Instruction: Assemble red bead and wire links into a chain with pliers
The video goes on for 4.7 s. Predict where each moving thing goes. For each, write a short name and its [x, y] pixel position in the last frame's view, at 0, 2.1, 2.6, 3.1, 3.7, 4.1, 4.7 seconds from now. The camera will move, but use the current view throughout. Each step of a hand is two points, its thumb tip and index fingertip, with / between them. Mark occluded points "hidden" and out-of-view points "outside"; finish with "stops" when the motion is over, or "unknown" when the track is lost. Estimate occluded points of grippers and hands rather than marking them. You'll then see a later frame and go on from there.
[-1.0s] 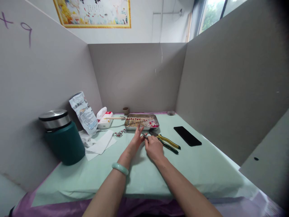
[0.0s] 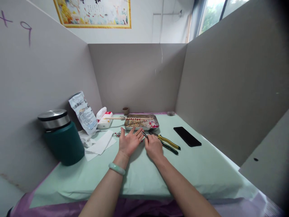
small black-handled pliers: [146, 137] [148, 137] [143, 143] [150, 139] [148, 142] [150, 140] [152, 138]
red bead and wire link chain: [143, 133] [144, 133] [140, 141] [145, 135] hidden hidden hidden

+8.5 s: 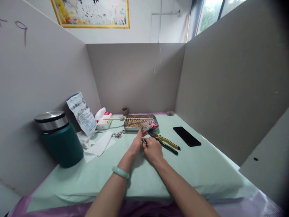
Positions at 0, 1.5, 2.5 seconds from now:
small black-handled pliers: [145, 142] [150, 140] [153, 153]
left hand: [141, 130]/[143, 127] [137, 138]/[139, 139] [150, 139]/[148, 145]
right hand: [144, 143]/[144, 142] [150, 142]/[152, 141] [148, 135]/[146, 139]

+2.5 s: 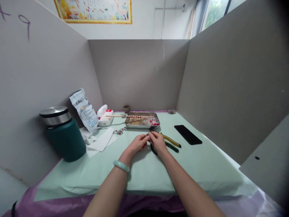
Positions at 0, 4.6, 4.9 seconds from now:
left hand: [151, 136]/[149, 142] [146, 137]/[147, 139] [144, 134]/[146, 134]
right hand: [149, 132]/[148, 136] [135, 124]/[128, 117] [155, 135]/[152, 134]

